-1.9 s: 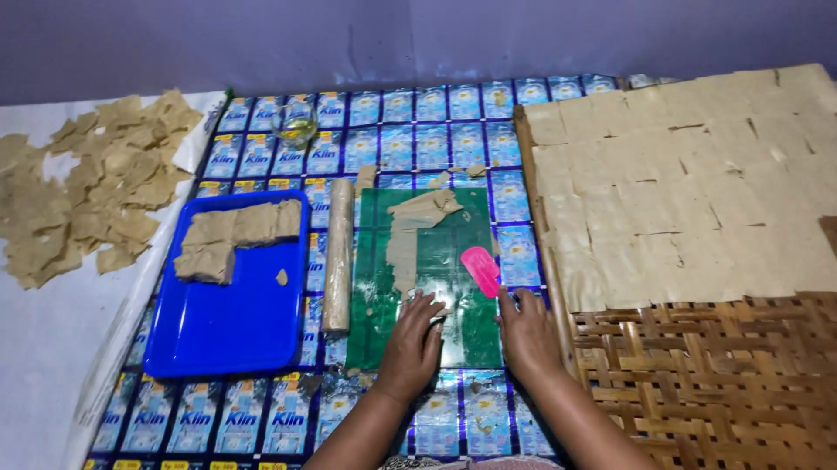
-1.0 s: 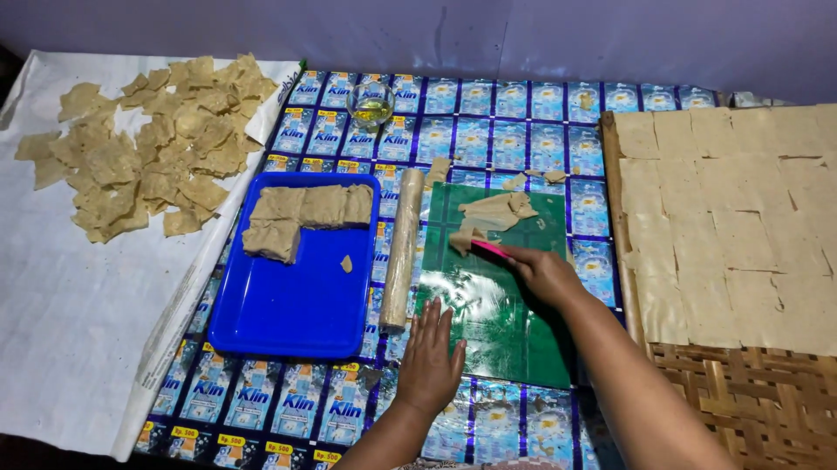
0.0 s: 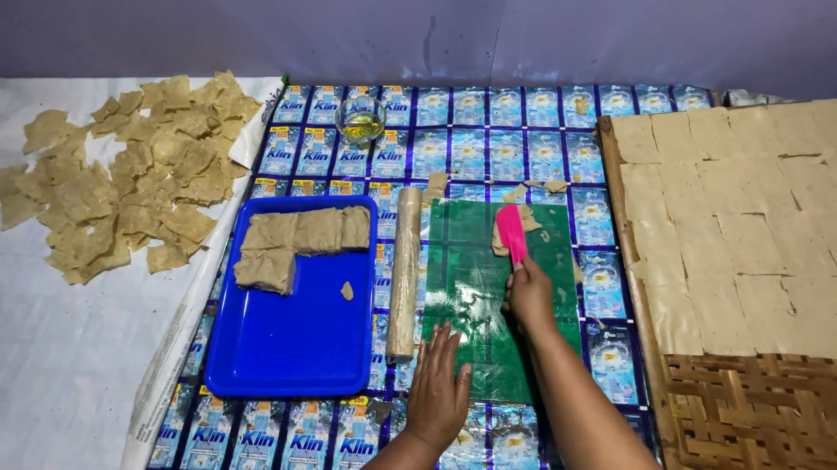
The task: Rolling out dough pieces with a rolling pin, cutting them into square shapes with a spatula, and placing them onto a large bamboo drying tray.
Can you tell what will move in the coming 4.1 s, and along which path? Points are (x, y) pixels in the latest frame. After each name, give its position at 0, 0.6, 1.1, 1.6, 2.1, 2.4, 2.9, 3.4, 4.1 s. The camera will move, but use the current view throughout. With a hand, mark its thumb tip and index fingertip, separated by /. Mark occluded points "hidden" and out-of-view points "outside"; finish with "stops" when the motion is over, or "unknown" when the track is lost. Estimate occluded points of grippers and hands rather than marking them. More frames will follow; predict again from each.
pink plastic spatula: (515, 245) (559, 227) (542, 256) (536, 266) (519, 346) (500, 383) stops
wooden rolling pin: (404, 273) (404, 273) (404, 273) (404, 273) (402, 265) (397, 266) (498, 268) (507, 255) (508, 268)
beige piece of dough: (511, 227) (511, 231) (507, 246) (518, 259) (521, 249) (521, 249) (515, 249) (509, 269) (508, 269)
left hand: (469, 365)/(458, 332) (492, 238)/(485, 214) (490, 248)/(495, 242) (529, 272)/(524, 234) (442, 283)/(421, 245) (415, 298)/(391, 252) (488, 291)/(503, 247) (487, 226)/(468, 203) (489, 253)/(477, 220)
right hand: (515, 260)/(515, 243) (572, 241)/(564, 243) (567, 273)/(546, 256) (563, 294)/(538, 265) (550, 355)/(539, 328) (514, 380)/(509, 349) (543, 243)/(540, 219) (544, 233)/(546, 205) (547, 261)/(567, 227)

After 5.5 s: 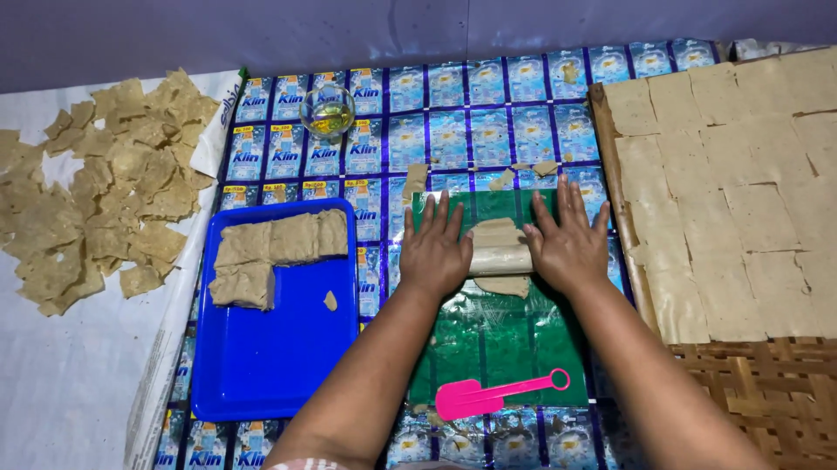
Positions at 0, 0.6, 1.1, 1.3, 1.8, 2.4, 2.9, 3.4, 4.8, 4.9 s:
wooden rolling pin: (498, 260) (496, 279) (493, 231) (493, 251) (496, 286) (496, 303) (500, 300) (497, 306) (486, 310) (486, 292)
left hand: (468, 234)/(458, 203) (469, 271)/(457, 234) (457, 173)/(435, 139) (457, 220)/(444, 180) (463, 292)/(456, 256) (466, 290)/(462, 260) (473, 285)/(465, 255) (471, 304)/(470, 269) (441, 327)/(422, 287) (449, 304)/(428, 264)
right hand: (527, 227)/(537, 190) (525, 271)/(554, 227) (524, 166)/(542, 134) (523, 209)/(531, 174) (529, 286)/(539, 246) (528, 276)/(538, 240) (532, 277)/(551, 238) (535, 292)/(552, 248) (529, 307)/(556, 261) (525, 277)/(554, 236)

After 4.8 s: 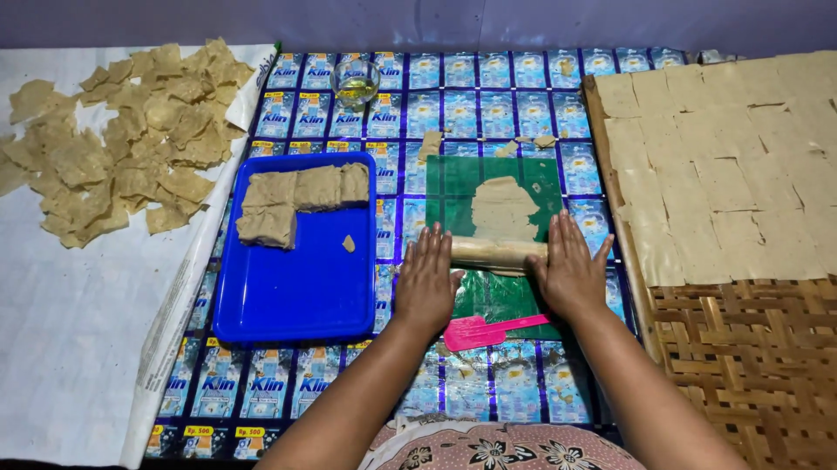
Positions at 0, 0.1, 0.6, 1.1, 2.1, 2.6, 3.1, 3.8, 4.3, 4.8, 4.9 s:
pink plastic spatula: (494, 329) (494, 329) (494, 329) (494, 329) (494, 329) (494, 329) (494, 329) (494, 329) (518, 341) (584, 230) (579, 218)
wooden rolling pin: (497, 253) (496, 241) (495, 219) (490, 242) (496, 202) (498, 230) (499, 258) (508, 278) (418, 231) (411, 232) (412, 228)
left hand: (456, 269)/(441, 233) (463, 250)/(446, 215) (461, 175)/(447, 152) (459, 239)/(453, 212) (464, 162)/(450, 134) (468, 220)/(459, 192) (470, 262)/(461, 235) (464, 298)/(466, 266) (425, 290)/(396, 258) (419, 291)/(426, 272) (420, 290)/(427, 271)
right hand: (533, 255)/(558, 216) (530, 232)/(554, 199) (533, 159)/(541, 141) (528, 223)/(533, 195) (533, 159)/(537, 135) (533, 213)/(539, 184) (539, 269)/(550, 236) (522, 321)/(528, 287) (527, 358)/(511, 335) (573, 233)/(582, 230) (570, 225)/(578, 219)

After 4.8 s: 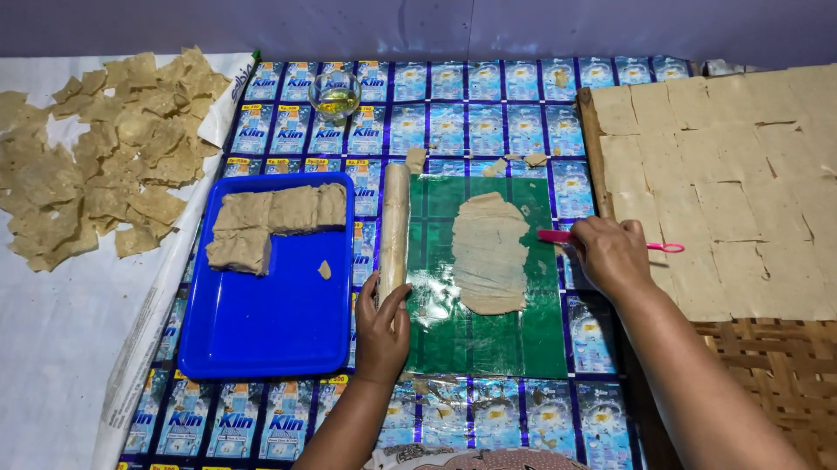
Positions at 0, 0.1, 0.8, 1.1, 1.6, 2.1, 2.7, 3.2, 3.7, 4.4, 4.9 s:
pink plastic spatula: (578, 240) (573, 227) (537, 218) (511, 217) (531, 235) (571, 282) (509, 279) (573, 306) (562, 313) (545, 323) (531, 309)
small strip of dough: hidden hidden hidden hidden hidden hidden hidden (501, 294) (485, 298) (465, 303) (466, 308)
left hand: (401, 306)/(409, 286) (402, 304)/(409, 285) (402, 302)/(410, 283) (401, 304)/(409, 284) (404, 301)/(410, 282) (406, 302)/(413, 283) (405, 301)/(412, 281) (405, 299)/(411, 281) (489, 340)/(496, 312) (444, 316)/(454, 305) (463, 331)/(454, 305)
right hand: (566, 244)/(575, 240) (563, 234)/(571, 228) (529, 222)/(535, 216) (501, 220)/(508, 217) (525, 238)/(527, 234) (567, 288)/(569, 283) (497, 287)/(504, 281) (564, 303)/(579, 308) (493, 355)/(493, 330) (534, 333)/(553, 332) (523, 321)/(539, 316)

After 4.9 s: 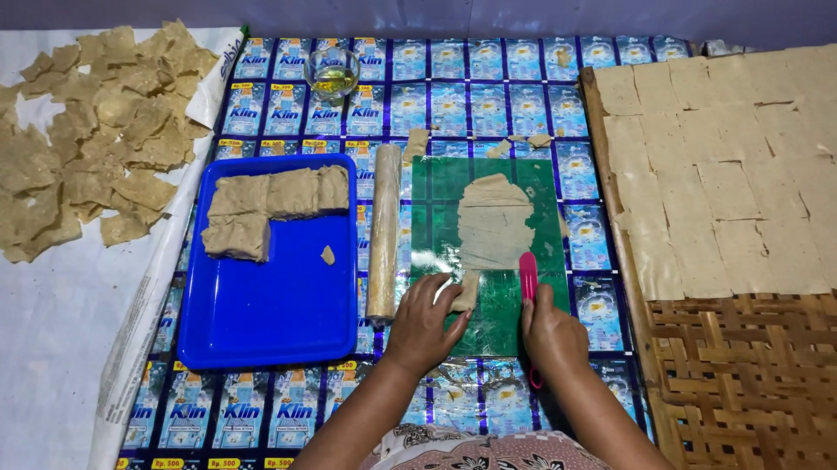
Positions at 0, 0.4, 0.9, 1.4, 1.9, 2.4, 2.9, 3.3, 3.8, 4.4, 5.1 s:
pink plastic spatula: (530, 291) (526, 263) (521, 225) (500, 292) (494, 293) (489, 260) (490, 224) (564, 304) (548, 206) (520, 202) (521, 214)
small strip of dough: (466, 291) (467, 289) (466, 290) (466, 281) (454, 276) stops
left hand: (468, 314)/(458, 289) (467, 310)/(459, 286) (469, 312)/(459, 284) (451, 311)/(469, 290) (444, 296)/(448, 278) (445, 293)/(449, 275) (445, 295)/(449, 276) (440, 303)/(454, 276) (439, 303)/(451, 278) (439, 296)/(449, 276) (439, 294)/(450, 275)
right hand: (525, 303)/(540, 298) (522, 273)/(536, 270) (518, 234)/(531, 229) (499, 303)/(512, 297) (489, 306)/(503, 302) (484, 273)/(498, 267) (490, 232)/(502, 227) (584, 326)/(558, 292) (547, 207)/(535, 203) (527, 200)/(529, 194) (526, 220)/(533, 217)

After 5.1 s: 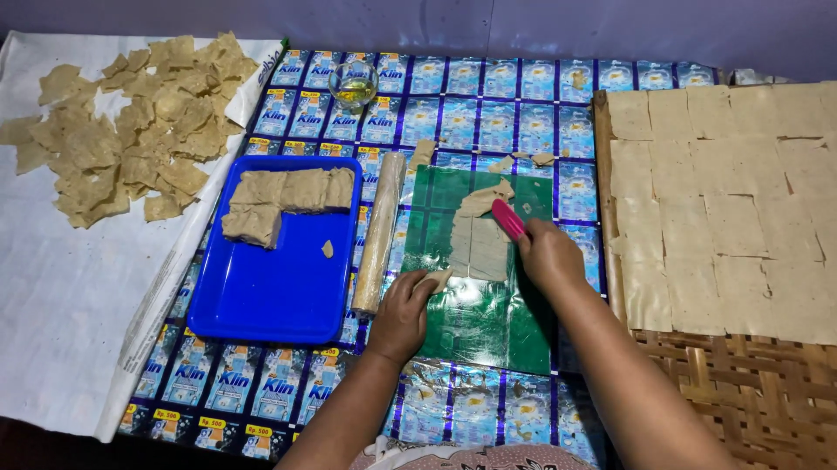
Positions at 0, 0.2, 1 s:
pink plastic spatula: (517, 228) (541, 220) (520, 245)
small strip of dough: (438, 279) (438, 279) (419, 273)
left hand: (422, 297)/(434, 280) (422, 297)/(433, 281) (448, 250)/(469, 249)

